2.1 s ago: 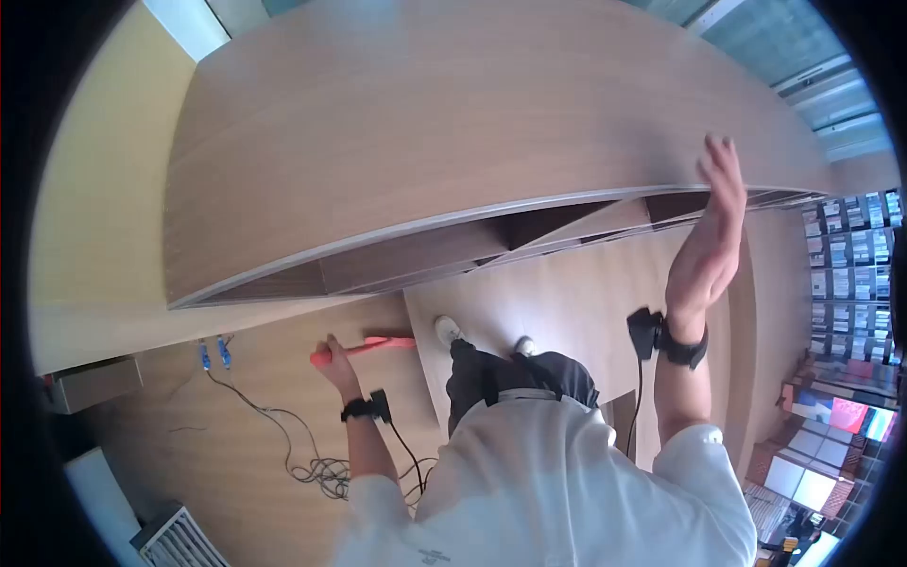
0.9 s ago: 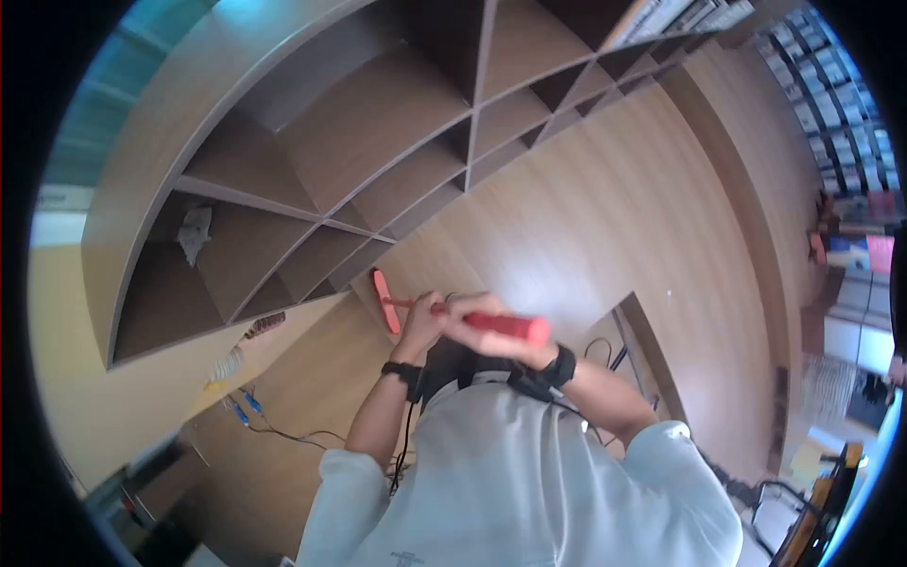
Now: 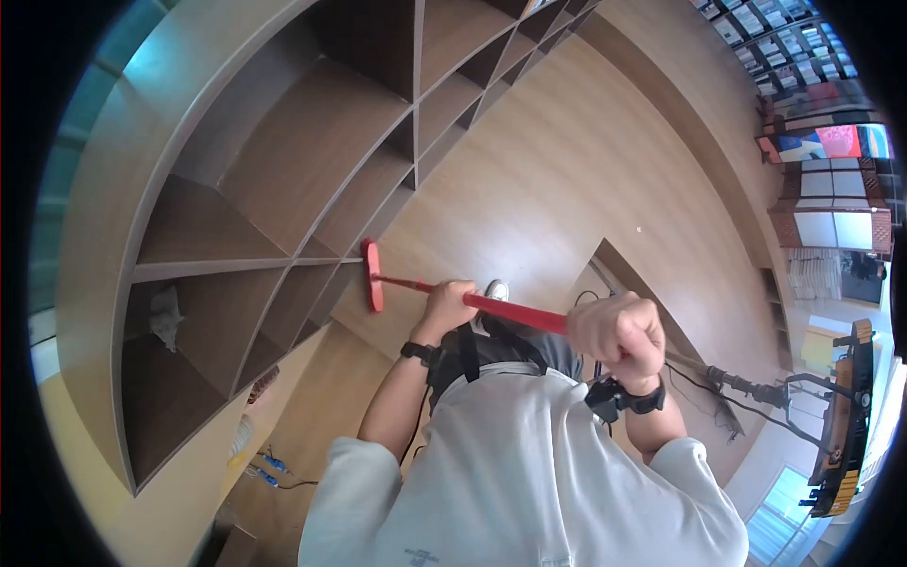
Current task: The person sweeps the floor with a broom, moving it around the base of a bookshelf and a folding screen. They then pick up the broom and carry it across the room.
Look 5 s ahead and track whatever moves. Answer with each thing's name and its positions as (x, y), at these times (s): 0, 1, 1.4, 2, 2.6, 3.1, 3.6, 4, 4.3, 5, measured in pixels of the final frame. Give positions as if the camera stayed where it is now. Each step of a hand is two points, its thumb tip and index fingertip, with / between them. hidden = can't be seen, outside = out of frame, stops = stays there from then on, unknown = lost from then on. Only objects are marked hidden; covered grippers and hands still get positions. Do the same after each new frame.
red broom: (425, 288) (531, 249) (561, 219) (541, 179) (575, 237) (618, 161) (653, 254) (666, 173) (682, 155) (706, 92)
left hand: (479, 292)/(466, 299) (544, 264)/(534, 269) (558, 232)/(549, 238) (568, 176)/(561, 178) (565, 221)/(561, 229) (605, 139)/(599, 144) (629, 206)/(627, 217) (667, 150)/(662, 153) (672, 154)/(665, 154) (695, 113)/(692, 112)
right hand: (625, 318)/(622, 358) (676, 214)/(683, 243) (711, 165)/(714, 187) (686, 77)/(696, 100) (644, 137)/(650, 130) (709, 53)/(713, 68) (728, 149)/(729, 147) (774, 112)/(774, 123) (774, 103)/(772, 114) (776, 85)/(777, 96)

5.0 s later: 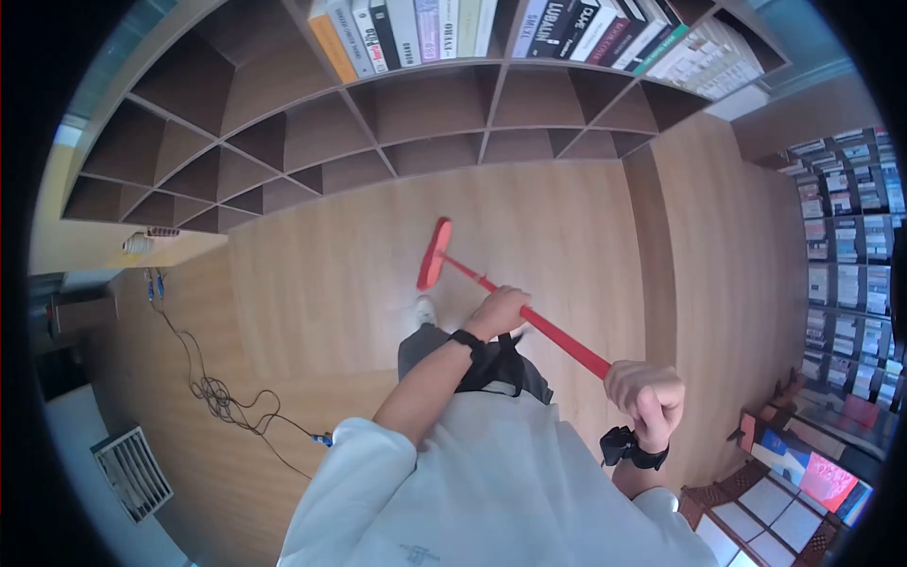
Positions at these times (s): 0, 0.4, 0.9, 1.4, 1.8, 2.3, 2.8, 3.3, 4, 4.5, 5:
red broom: (488, 283) (454, 252) (485, 213) (530, 216) (627, 244) (699, 253) (714, 188) (717, 140) (767, 190) (775, 220) (754, 237)
left hand: (526, 314)/(523, 309) (492, 290)/(485, 285) (516, 269)/(512, 266) (525, 260)/(521, 258) (592, 270)/(590, 265) (645, 283)/(645, 277) (680, 228)/(680, 223) (696, 183)/(695, 180) (735, 231)/(733, 224) (744, 255)/(737, 249) (734, 253)/(729, 252)
right hand: (644, 391)/(643, 413) (630, 314)/(636, 343) (641, 261)/(653, 306) (704, 276)/(698, 311) (748, 309)/(748, 328) (788, 337)/(785, 352) (812, 243)/(803, 265) (815, 185)/(807, 204) (852, 235)/(845, 251) (840, 252)/(836, 264) (790, 228)/(786, 237)

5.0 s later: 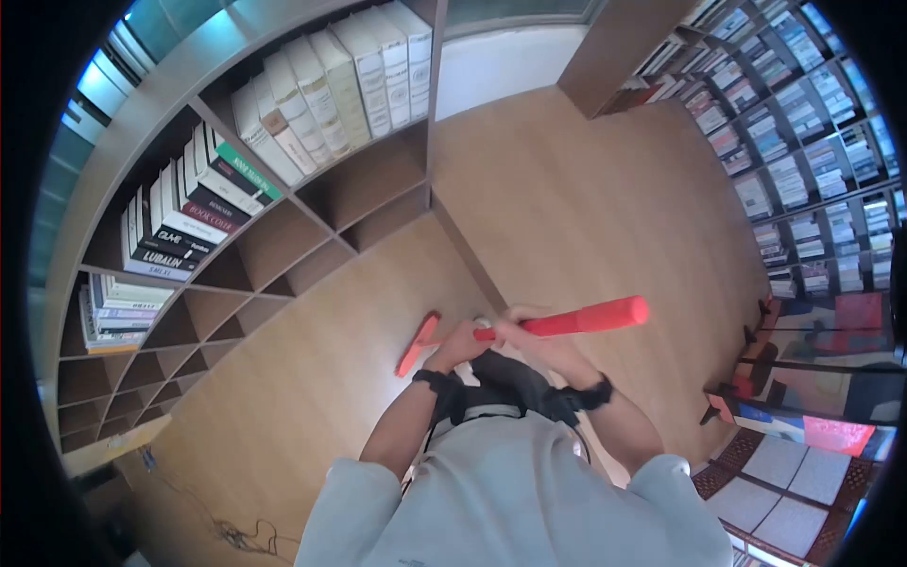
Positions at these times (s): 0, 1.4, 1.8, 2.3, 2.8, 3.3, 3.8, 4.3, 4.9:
red broom: (480, 335) (457, 344) (459, 315) (425, 348) (405, 362) (345, 409) (389, 365) (357, 388) (437, 342)
left hand: (493, 341)/(490, 338) (512, 370)/(503, 366) (526, 348)/(522, 346) (459, 353)/(456, 352) (460, 362)/(459, 360) (404, 391)/(397, 394) (451, 360)/(447, 360) (422, 374)/(413, 377) (500, 354)/(497, 352)
right hand: (499, 326)/(506, 337) (538, 376)/(566, 385) (652, 461)/(647, 458) (512, 406)/(540, 414) (469, 408)/(495, 417) (421, 406)/(443, 404) (467, 420)/(494, 417) (454, 432)/(477, 421) (563, 419)/(582, 428)

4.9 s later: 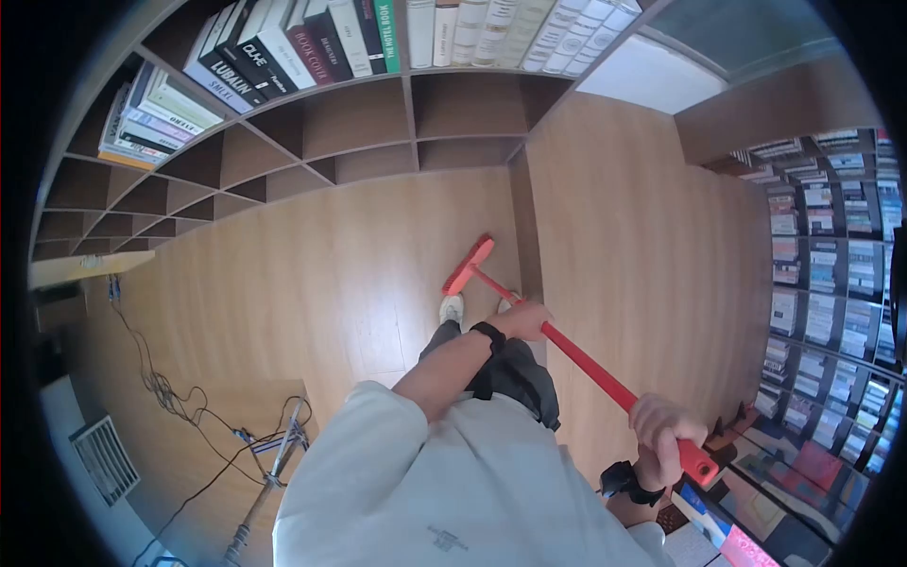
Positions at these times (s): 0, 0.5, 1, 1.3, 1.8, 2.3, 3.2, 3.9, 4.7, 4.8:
red broom: (512, 298) (429, 275) (502, 312) (468, 269) (552, 327) (593, 281) (720, 314) (735, 325) (767, 206) (774, 193)
left hand: (543, 335)/(541, 332) (454, 294)/(455, 291) (532, 351)/(531, 346) (490, 300)/(489, 297) (553, 365)/(556, 364) (587, 319)/(577, 319) (670, 335)/(673, 332) (682, 333)/(681, 328) (735, 259)/(736, 256) (741, 244)/(743, 242)
right hand: (663, 433)/(659, 447) (570, 366)/(576, 385) (672, 445)/(669, 460) (604, 399)/(606, 414) (669, 455)/(656, 471) (732, 492)/(708, 500) (752, 503)/(736, 511) (773, 480)/(758, 486) (866, 328)/(855, 339) (873, 303)/(866, 316)

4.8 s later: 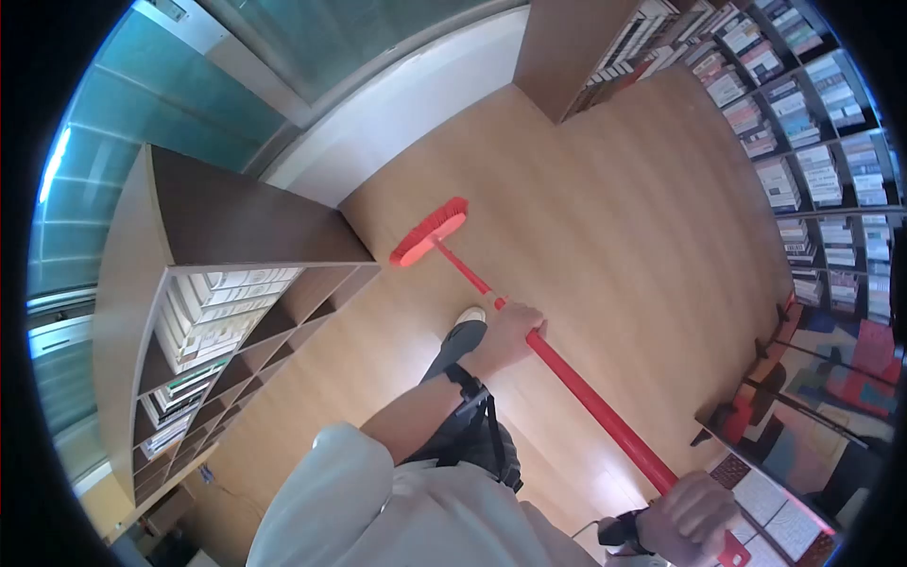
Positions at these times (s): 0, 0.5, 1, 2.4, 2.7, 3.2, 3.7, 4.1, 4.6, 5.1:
red broom: (496, 301) (545, 288) (591, 291) (474, 11) (349, 82) (474, 34) (395, 61) (569, 86) (580, 25) (785, 135)
left hand: (538, 335)/(537, 334) (575, 353)/(573, 341) (605, 328)/(600, 318) (606, 130)/(591, 125) (464, 142)/(461, 142) (575, 134)/(569, 131) (485, 152)/(479, 151) (638, 220)/(635, 211) (598, 161)/(591, 161) (756, 238)/(747, 225)
right hand: (729, 526)/(697, 539) (768, 475)/(746, 499) (800, 407)/(791, 436) unknown

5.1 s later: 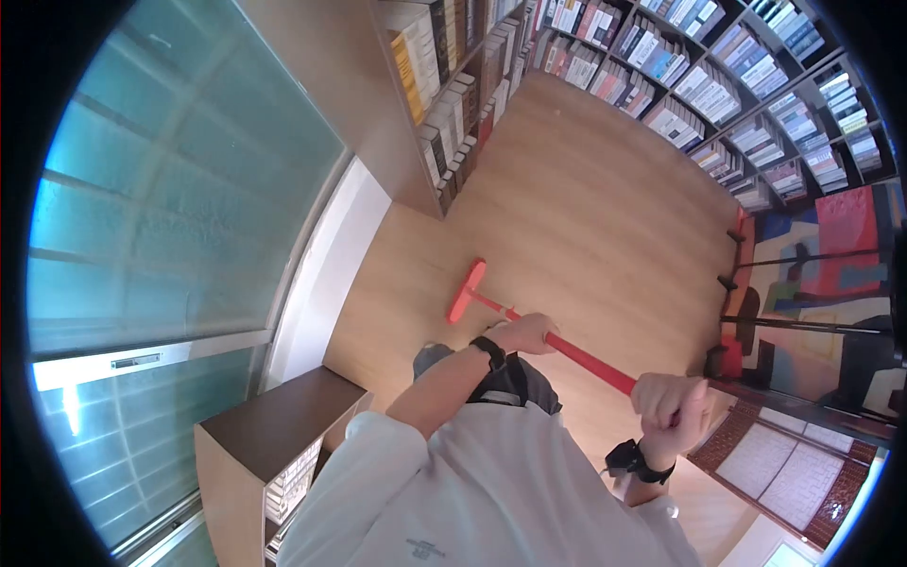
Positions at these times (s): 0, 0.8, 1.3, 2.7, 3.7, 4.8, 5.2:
red broom: (512, 315) (429, 213) (483, 183) (677, 163) (663, 97) (705, 76) (683, 42)
left hand: (554, 348)/(543, 343) (485, 256)/(486, 253) (528, 266)/(522, 262) (670, 214)/(666, 210) (673, 147)/(671, 146) (703, 115)/(700, 113) (687, 79)/(684, 79)
right hand: (696, 387)/(662, 430) (594, 205)/(578, 253) (654, 203)/(637, 262) (734, 181)/(736, 194) (719, 102)/(717, 107) (742, 77)/(748, 84) (724, 52)/(729, 56)

